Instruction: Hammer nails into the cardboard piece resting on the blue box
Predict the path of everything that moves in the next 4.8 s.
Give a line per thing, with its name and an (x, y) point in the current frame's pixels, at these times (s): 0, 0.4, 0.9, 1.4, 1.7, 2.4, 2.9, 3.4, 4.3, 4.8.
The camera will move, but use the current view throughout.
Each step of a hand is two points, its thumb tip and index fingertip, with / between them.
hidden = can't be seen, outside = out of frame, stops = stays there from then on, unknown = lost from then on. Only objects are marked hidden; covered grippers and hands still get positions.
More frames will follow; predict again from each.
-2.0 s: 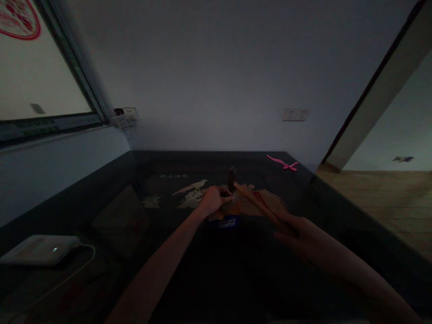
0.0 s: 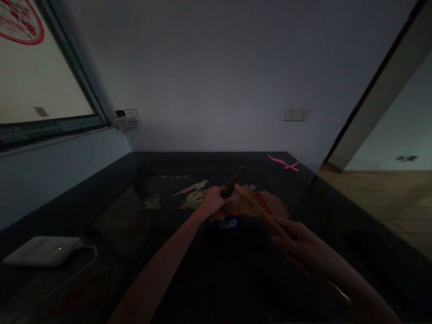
hammer with wooden handle: (262, 212) (263, 210) (263, 210) (261, 213) (265, 209) (263, 209) (262, 213) (271, 218) (289, 230) (292, 235)
right hand: (271, 236)/(263, 219) (271, 236)/(264, 219) (272, 236)/(265, 219) (270, 237)/(262, 218) (276, 235)/(269, 217) (271, 236)/(264, 217) (271, 237)/(263, 218) (281, 247)/(272, 225) (299, 262)/(285, 235) (304, 270)/(290, 244)

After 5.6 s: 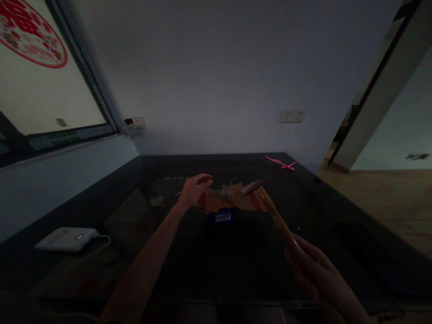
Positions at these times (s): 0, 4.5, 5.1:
left hand: (212, 184)/(213, 180) (217, 195)/(216, 192) (204, 199)/(202, 190)

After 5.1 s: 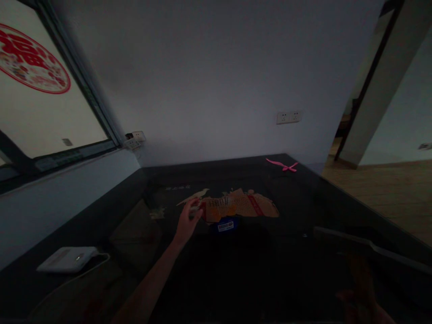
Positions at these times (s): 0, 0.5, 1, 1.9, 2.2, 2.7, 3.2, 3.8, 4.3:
hammer with wooden handle: hidden (322, 267) (288, 252) (273, 237) (269, 227) (276, 227) (273, 229) (271, 226) (275, 225)
blue box: (223, 226) (222, 226) (235, 217) (265, 206) stops
cardboard piece with nails: (238, 204) (237, 205) (251, 199) (280, 189) stops
left hand: (202, 209)/(199, 200) (213, 235)/(206, 215) (234, 218)/(228, 203) (245, 206)/(239, 194) (247, 230)/(246, 214) (251, 237)/(252, 220) (252, 238)/(251, 219) (249, 232)/(249, 217) unknown

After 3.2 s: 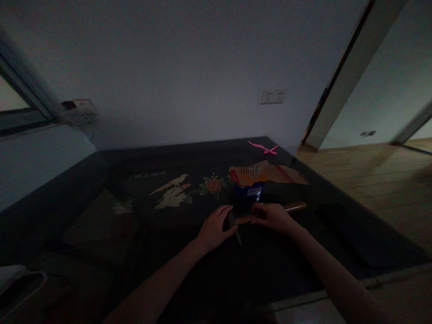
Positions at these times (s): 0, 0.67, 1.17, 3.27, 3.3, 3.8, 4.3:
right hand: (251, 221)/(253, 214) (252, 218)/(252, 213) (253, 215)/(253, 210) (189, 228)/(185, 212) stops

